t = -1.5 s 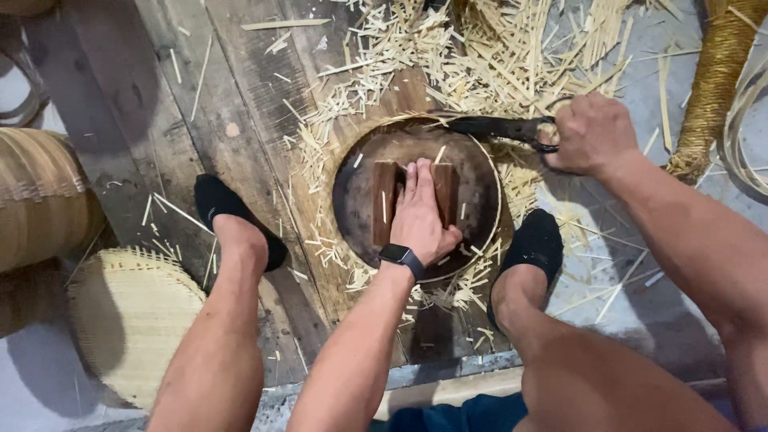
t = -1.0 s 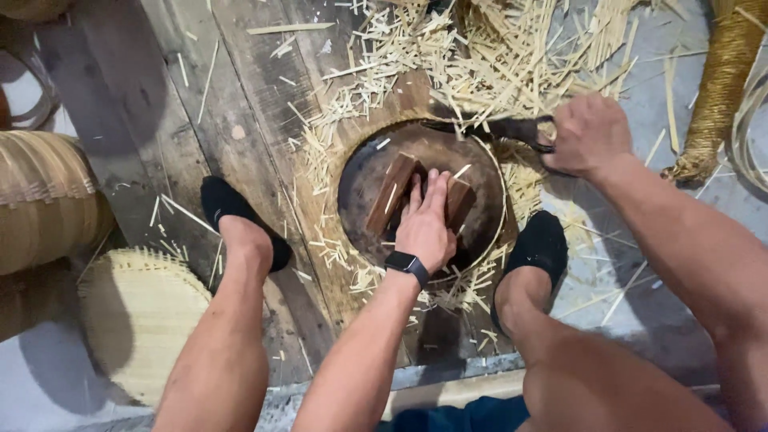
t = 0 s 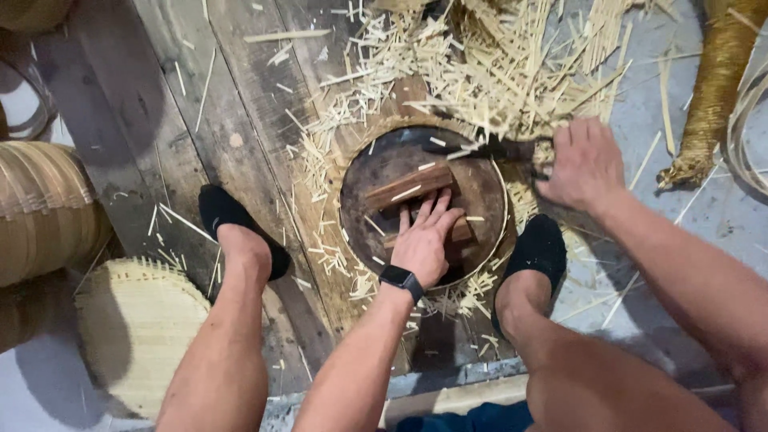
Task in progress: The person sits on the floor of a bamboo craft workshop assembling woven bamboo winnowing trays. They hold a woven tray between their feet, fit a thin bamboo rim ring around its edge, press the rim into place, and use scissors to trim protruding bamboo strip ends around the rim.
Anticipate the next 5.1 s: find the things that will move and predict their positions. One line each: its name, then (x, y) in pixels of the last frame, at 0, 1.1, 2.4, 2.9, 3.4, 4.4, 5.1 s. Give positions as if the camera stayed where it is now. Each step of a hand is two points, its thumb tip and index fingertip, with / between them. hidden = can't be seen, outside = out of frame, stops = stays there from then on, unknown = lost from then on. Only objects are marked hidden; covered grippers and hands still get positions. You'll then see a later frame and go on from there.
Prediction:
large black scissors: (510, 150) (492, 148) (510, 139) (490, 144) (600, 218) (593, 104) (593, 104)
dark round wooden mold with two handles: (422, 206) (414, 212) (414, 217) (423, 218) (419, 219) (431, 222) (430, 220)
round rimmed woven bamboo tray: (422, 206) (414, 211) (413, 215) (423, 215) (422, 217) (435, 217) (428, 221)
left hand: (435, 252)/(458, 212) (442, 178)/(358, 176) (455, 247)/(465, 195) (451, 267)/(471, 229) (450, 260)/(479, 227) (456, 141)/(442, 140) (364, 189)/(356, 188)
right hand: (535, 172)/(564, 140) (524, 168)/(557, 151) (553, 165)/(565, 149) (534, 164)/(553, 155) (631, 224)/(653, 214) (508, 194)/(514, 198) (508, 212)/(516, 208)

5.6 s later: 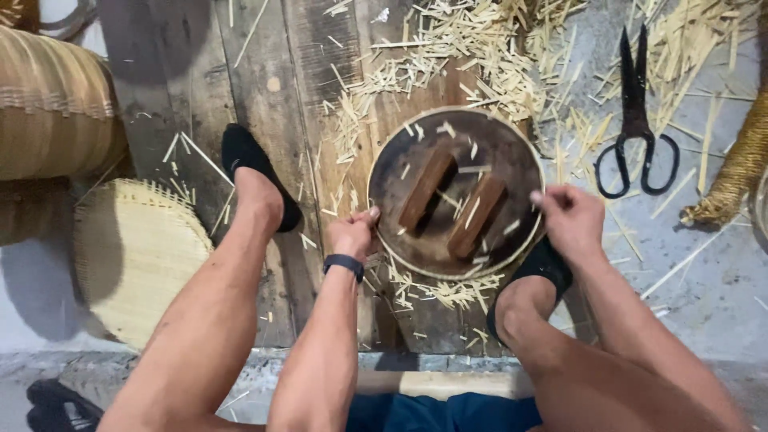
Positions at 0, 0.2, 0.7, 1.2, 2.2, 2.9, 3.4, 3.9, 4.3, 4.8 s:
dark round wooden mold with two handles: (456, 194) (457, 177) (463, 175) (468, 177) (497, 222) (503, 231) (506, 235) (387, 206) (419, 197) (427, 199)
round rimmed woven bamboo tray: (456, 194) (457, 177) (462, 175) (468, 177) (428, 148) (330, 81) outside hidden hidden hidden
round woven bamboo mat with frayed edge: (142, 262) (142, 262) (142, 262) (142, 262) (142, 262) (142, 262) (142, 262) (142, 262) (129, 284) (133, 289)
left hand: (375, 210)/(372, 216) (396, 220)/(379, 231) (417, 243)/(399, 242) (378, 186)/(376, 194) (365, 137)/(369, 120) (331, 163)/(341, 161) (292, 88)/(259, 31) (242, 283)/(175, 263) (234, 275)/(212, 289) (211, 273)/(213, 279)
right hand: (535, 197)/(546, 195) (530, 203)/(537, 210) (538, 207)/(553, 201) (436, 157)/(470, 148) (530, 222)/(517, 192) unknown

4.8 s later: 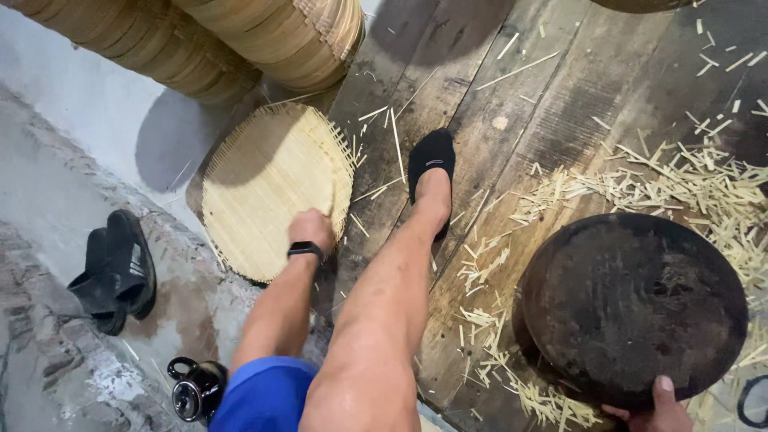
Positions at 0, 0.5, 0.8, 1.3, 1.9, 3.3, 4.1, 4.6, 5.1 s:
dark round wooden mold with two handles: (632, 308) (663, 345) (663, 345) hidden hidden hidden hidden hidden hidden
round woven bamboo mat with frayed edge: (276, 190) (386, 110) outside (637, 303) (636, 306) (677, 309) stops
thin bamboo rim ring: hidden hidden hidden hidden hidden hidden outside outside (662, 277)
left hand: (322, 216)/(316, 222) (360, 209)/(358, 193) (570, 163)/(570, 159) (520, 240)/(511, 228) (519, 259)/(513, 253) outside (651, 192)/(687, 206) (607, 186)/(603, 219) (549, 214)/(549, 214)
right hand: (664, 370)/(659, 361) (739, 388)/(735, 385) outside (710, 377)/(711, 368) (723, 382)/(721, 368) (708, 297)/(703, 290) outside outside outside

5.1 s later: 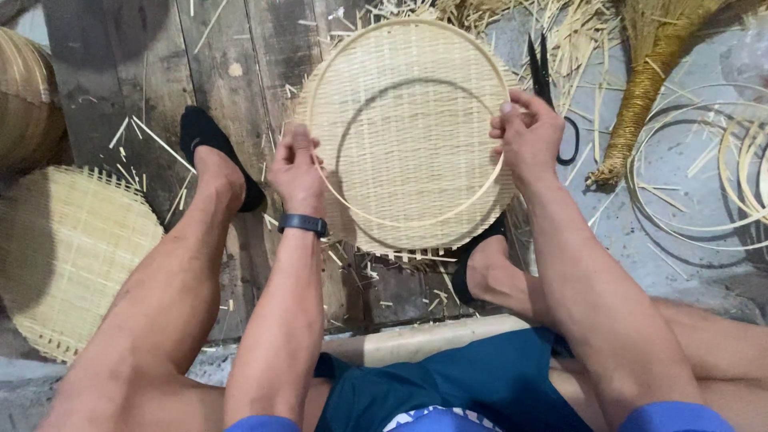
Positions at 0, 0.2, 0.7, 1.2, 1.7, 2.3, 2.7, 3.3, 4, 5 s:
round woven bamboo mat with frayed edge: (408, 138) (408, 138) (408, 138) (408, 138) (408, 138) (408, 138) (408, 138) (408, 138) (411, 153) (402, 168)
thin bamboo rim ring: (408, 122) (401, 142) (406, 143) (412, 152) (410, 156) (407, 187) (420, 159) (423, 173) (406, 173) (399, 183)
left hand: (300, 132)/(304, 131) (318, 148)/(310, 140) (325, 159)/(315, 153) (331, 167)/(323, 162) (333, 170)/(327, 166) (330, 184)/(322, 180) (382, 72)/(384, 67) (394, 76)/(398, 71) (382, 94)/(371, 115) (332, 100)/(339, 123)
right hand: (510, 102)/(500, 101) (482, 129)/(488, 124) (486, 132)/(493, 123) (492, 145)/(498, 138) (489, 149)/(494, 147) (467, 171)/(490, 148) (379, 241)/(384, 183) (396, 172)/(403, 137) (421, 92)/(409, 101) (452, 102)/(454, 111)

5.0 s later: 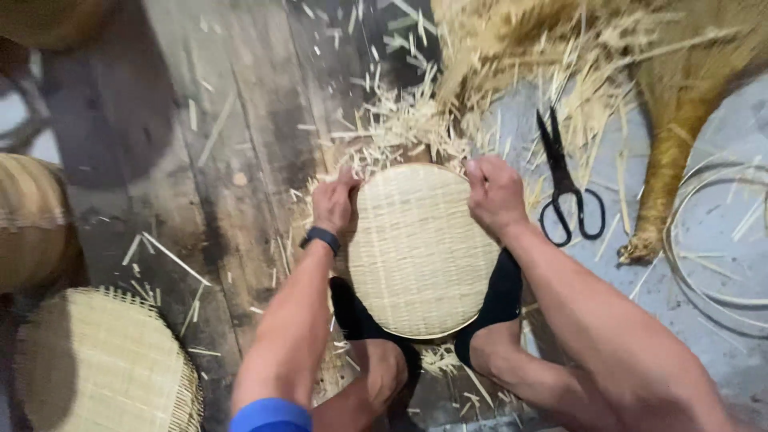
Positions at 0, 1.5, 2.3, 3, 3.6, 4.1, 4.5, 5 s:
large black scissors: (563, 182) (563, 182) (554, 202) (473, 224) (522, 250) (511, 218) (489, 195) (488, 200)
dark round wooden mold with two handles: hidden (405, 240) (401, 239) (400, 248) (406, 245) (411, 247) (418, 250) (413, 268)
round woven bamboo mat with frayed edge: (420, 250) (407, 231) (403, 240) (399, 245) (406, 242) (411, 244) (413, 247) (407, 268)
thin bamboo rim ring: (420, 250) (405, 240) hidden hidden hidden hidden hidden (415, 271)
left hand: (346, 169)/(356, 187) (275, 231)/(306, 220) (438, 243)/(358, 201) (439, 267)/(381, 197) (451, 256)/(382, 198) (453, 260)/(386, 200) (447, 270)/(389, 202) (433, 297)/(414, 209)
right hand: (470, 165)/(473, 172) (521, 220)/(494, 216) (548, 238)/(561, 229) (475, 237)/(490, 262) (527, 279)/(550, 286) (521, 234)/(550, 235) (523, 214)/(538, 201) (524, 205)/(531, 200)

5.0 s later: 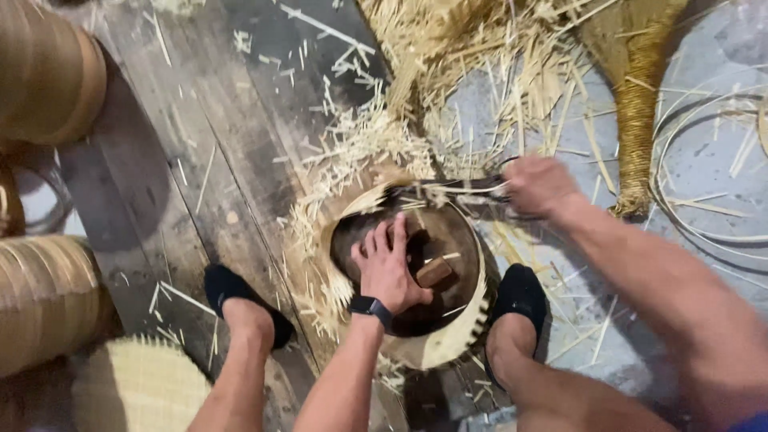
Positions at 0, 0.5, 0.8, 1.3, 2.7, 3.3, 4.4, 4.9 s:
large black scissors: (478, 190) (486, 177) (444, 182) (467, 178) (479, 189) (462, 189) (439, 185) (433, 192)
dark round wooden mold with two handles: (406, 264) (402, 253) (398, 253) (390, 258) (390, 259) (393, 260) (390, 258) (387, 264)
round woven bamboo mat with frayed edge: (406, 266) (397, 259) (393, 254) (382, 255) (378, 253) (386, 253) (390, 258) (387, 264)
thin bamboo rim ring: (408, 266) (402, 255) (398, 256) (390, 258) (390, 259) (393, 260) (390, 258) (387, 264)
left hand: (431, 290)/(397, 207) (426, 277)/(387, 210) (425, 218)/(349, 239) (431, 246)/(359, 224) (414, 302)/(422, 245) (405, 305)/(429, 265) (428, 260)/(358, 233) (427, 285)/(375, 228)
right hand: (513, 189)/(521, 182) (522, 180)/(532, 179) (484, 203)/(502, 181) (501, 203)/(524, 171) (492, 193)/(501, 181) (478, 188)/(494, 176) (486, 168)/(492, 176) (474, 191)/(495, 183)

